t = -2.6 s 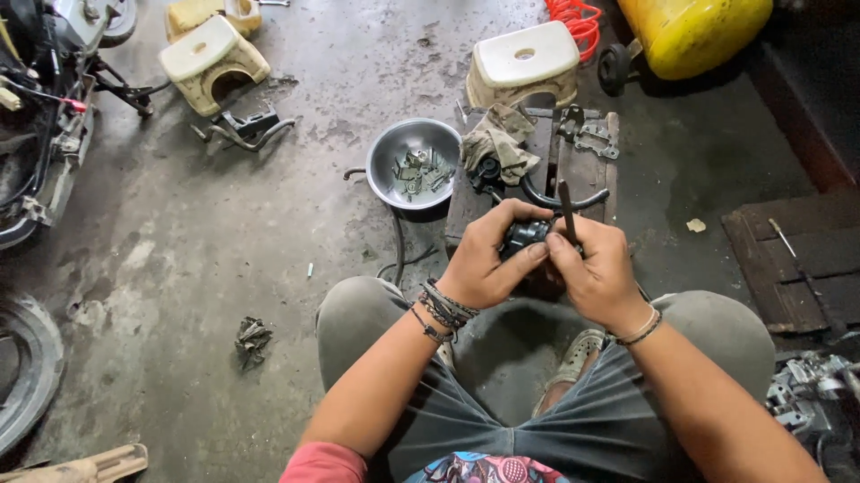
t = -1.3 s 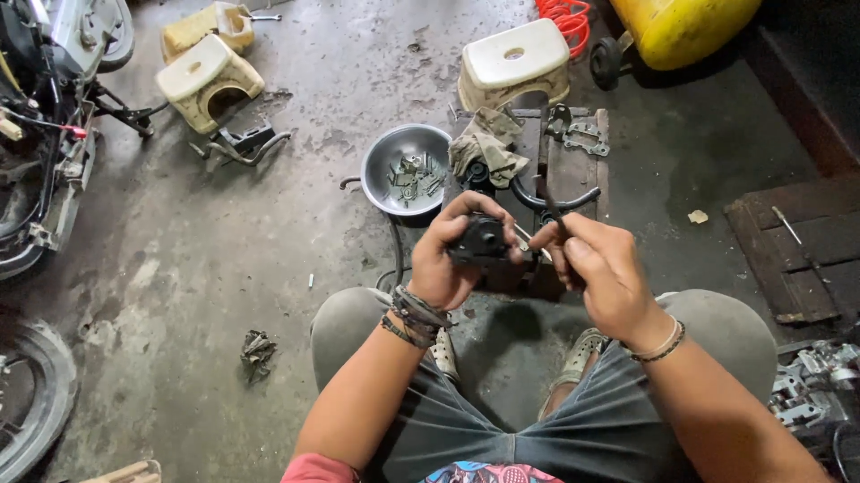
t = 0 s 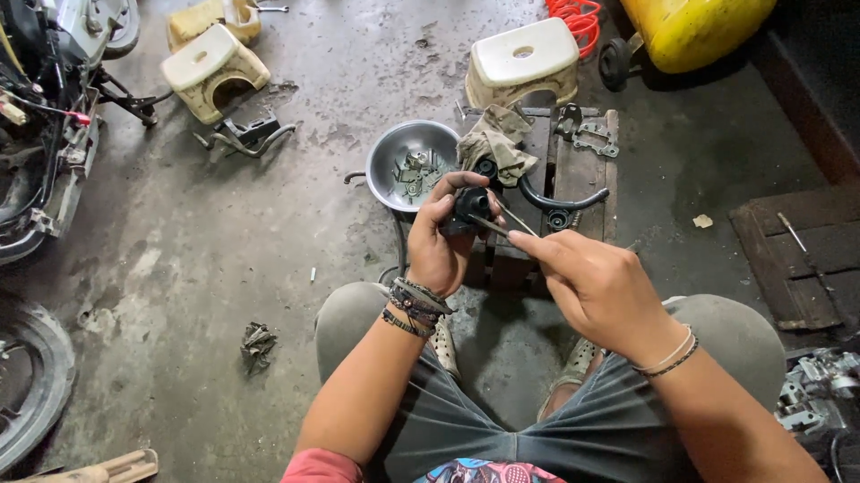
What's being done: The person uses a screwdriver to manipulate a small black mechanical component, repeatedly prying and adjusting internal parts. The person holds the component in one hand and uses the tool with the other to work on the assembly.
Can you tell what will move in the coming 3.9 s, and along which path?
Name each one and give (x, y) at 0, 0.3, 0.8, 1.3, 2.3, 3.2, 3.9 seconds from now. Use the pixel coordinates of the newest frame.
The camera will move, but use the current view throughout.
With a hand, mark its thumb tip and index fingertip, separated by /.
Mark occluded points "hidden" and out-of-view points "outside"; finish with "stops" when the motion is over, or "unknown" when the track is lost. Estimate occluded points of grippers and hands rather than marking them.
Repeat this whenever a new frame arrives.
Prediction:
small black mechanical component: (468, 209) (474, 210) (488, 223) (497, 233) (481, 224) stops
green-handled screwdriver: (519, 239) (523, 236) (532, 246) (544, 250) (537, 255) (528, 258) (535, 252)
left hand: (450, 198)/(481, 179) (458, 196)/(482, 183) (467, 204)/(488, 197) (491, 209)/(514, 210) (475, 211)/(494, 200) (466, 211)/(484, 198) (476, 208)/(491, 198)
right hand: (551, 263)/(518, 242) (565, 259)/(526, 237) (571, 266)/(535, 251) (584, 265)/(545, 246) (581, 290)/(539, 259) (587, 315)/(529, 258) (573, 287)/(535, 255)

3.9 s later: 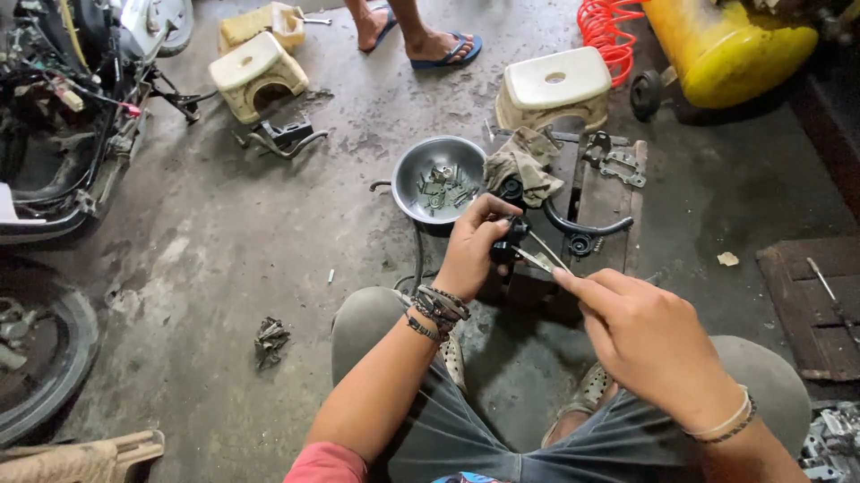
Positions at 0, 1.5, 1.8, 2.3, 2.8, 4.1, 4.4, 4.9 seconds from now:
small black mechanical component: (508, 237) (505, 232) (499, 229) (476, 216) (461, 211) (543, 272) (549, 271) (554, 260)
green-handled screwdriver: (556, 272) (557, 279) (548, 278) (526, 263) (558, 261) (578, 263) (575, 259) (595, 255)
left hand: (501, 225)/(517, 216) (502, 213)/(520, 212) (492, 206)/(513, 209) (458, 199)/(481, 190) (445, 195)/(470, 191) (526, 237)/(550, 243) (527, 249)/(557, 242) (557, 277)/(570, 228)
right hand: (593, 311)/(556, 275) (594, 317)/(557, 280) (579, 318)/(549, 278) (556, 307)/(528, 268) (576, 298)/(558, 261) (560, 265)/(566, 272) (563, 269)/(561, 281) (584, 267)/(579, 274)

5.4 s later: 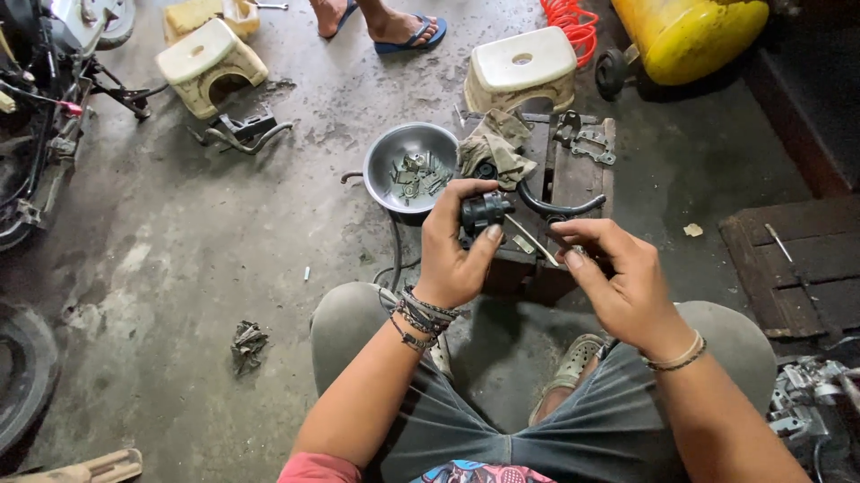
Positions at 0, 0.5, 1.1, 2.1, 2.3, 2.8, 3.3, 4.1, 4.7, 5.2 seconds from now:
small black mechanical component: (484, 212) (477, 214) (483, 222) (479, 235) (477, 220) (473, 218) (466, 251) (476, 231) (487, 232) (518, 245)
green-handled screwdriver: (559, 241) (553, 240) (561, 244) (555, 255) (558, 245) (580, 247) (550, 268) (575, 222) (552, 240) (548, 232)
left hand: (494, 223)/(492, 185) (487, 223)/(486, 186) (492, 235)/(491, 204) (485, 250)/(478, 227) (486, 231)/(492, 204) (479, 237)/(484, 198) (483, 259)/(483, 235) (473, 206)/(482, 213) (467, 205)/(496, 212) (505, 228)/(524, 213)
right hand: (572, 250)/(557, 227) (570, 253)/(555, 236) (579, 256)/(565, 241) (573, 263)/(555, 247) (572, 256)/(561, 239) (584, 253)/(580, 240) (567, 273)/(553, 265) (582, 229)/(575, 218) (530, 246)/(524, 242) (540, 239)/(538, 259)

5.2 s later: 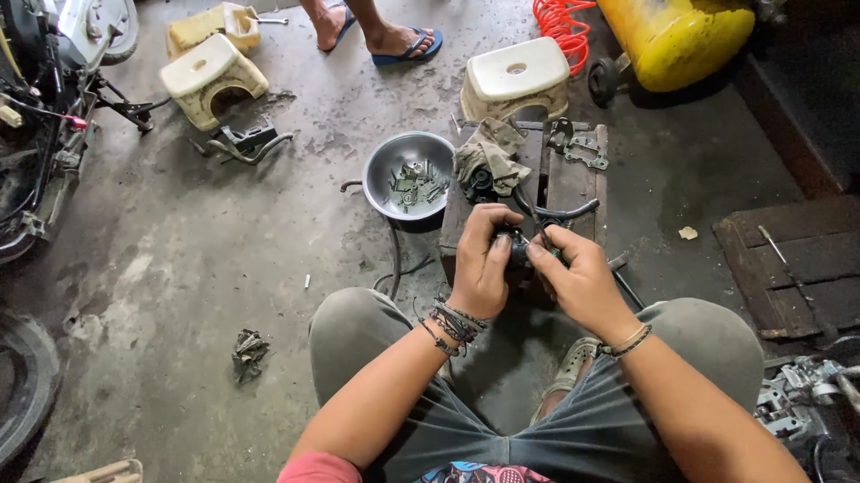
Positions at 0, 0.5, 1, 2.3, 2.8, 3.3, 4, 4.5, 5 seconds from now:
small black mechanical component: (513, 248) (519, 236) (520, 237) (523, 238) (523, 238) (523, 238) (513, 233) (476, 212) (467, 209)
left hand: (501, 231)/(519, 217) (505, 219)/(521, 205) (508, 220)/(523, 208) (512, 220)/(526, 208) (511, 221)/(525, 209) (511, 221)/(525, 208) (495, 212)/(514, 198) (452, 199)/(472, 185) (449, 201)/(460, 176)
right hand: (535, 243)/(533, 262) (543, 236)/(539, 252) (543, 237)/(540, 252) (542, 241)/(540, 253) (542, 241)/(540, 255) (542, 241)/(542, 255) (540, 240)/(536, 247) (542, 252)/(524, 245) (539, 260)/(522, 243)

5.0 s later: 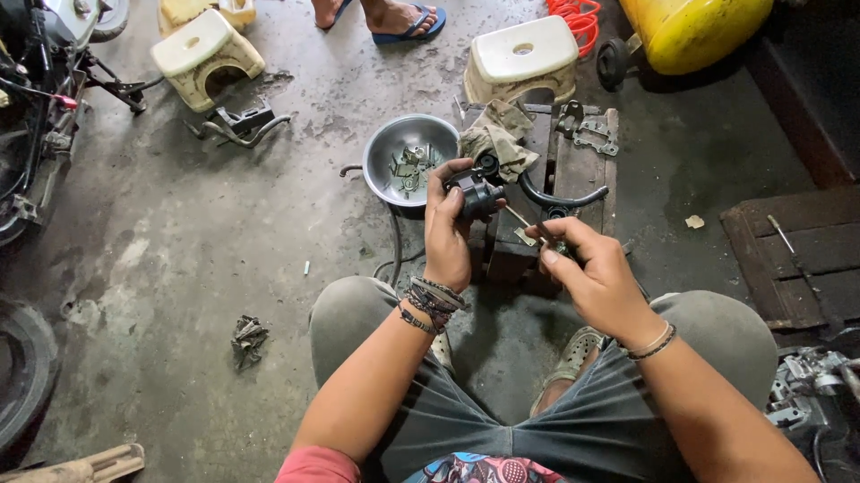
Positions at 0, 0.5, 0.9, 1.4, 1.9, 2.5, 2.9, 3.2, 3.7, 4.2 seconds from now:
small black mechanical component: (474, 196) (511, 221) (518, 236) (521, 228) (522, 250) (553, 229) (557, 239) (558, 232) (559, 236) (558, 239)
green-handled screwdriver: (548, 233) (579, 221) (583, 223) (579, 222) (539, 241) (595, 225) (598, 229) (599, 221) (595, 223) (592, 223)
left hand: (456, 188)/(467, 162) (503, 231)/(507, 183) (515, 247)/(517, 199) (506, 228)/(521, 186) (508, 213)/(533, 215) (535, 236)/(552, 199) (549, 249)/(561, 209) (555, 249)/(553, 202) (565, 268)/(556, 203) (569, 279)/(554, 207)
right hand: (548, 251)/(530, 233) (558, 237)/(553, 223) (554, 241)/(557, 230) (561, 237)/(554, 229) (532, 259)/(538, 267) (584, 229)/(570, 245) (591, 239)/(574, 251) (595, 229)/(576, 246) (593, 224)/(574, 241) (590, 222)/(570, 237)

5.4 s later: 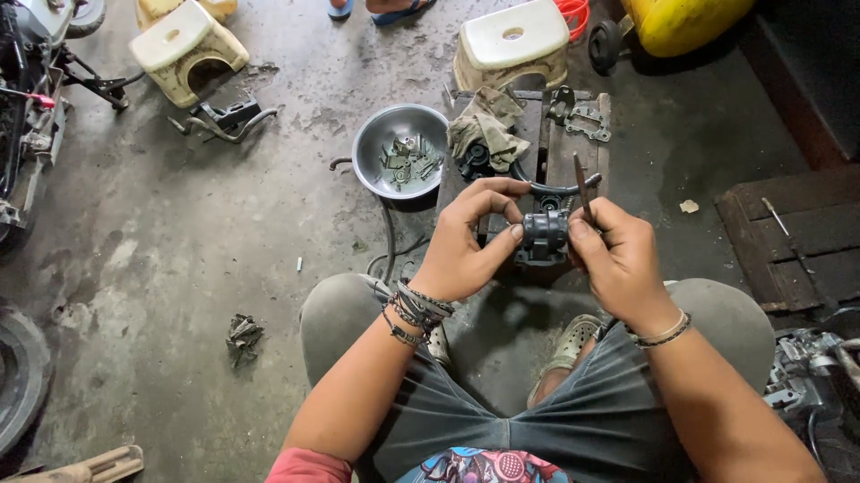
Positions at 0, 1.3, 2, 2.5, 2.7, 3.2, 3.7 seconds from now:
small black mechanical component: (543, 233) (543, 252) (551, 247) (551, 226) (547, 227) (515, 200) (459, 168)
green-handled screwdriver: (589, 217) (582, 224) (592, 219) (596, 215) (591, 210) (592, 208) (544, 223)
left hand: (520, 224)/(518, 222) (508, 238)/(507, 245) (520, 234)/(525, 230) (522, 235)/(525, 223) (541, 254)/(541, 189) (487, 181)/(518, 192) (418, 157)/(483, 163)
right hand: (579, 217)/(571, 235) (575, 234)/(565, 244) (586, 227)/(572, 242) (585, 214)/(573, 234) (579, 212)/(569, 239) (594, 204)/(561, 208) (544, 244)/(537, 188)

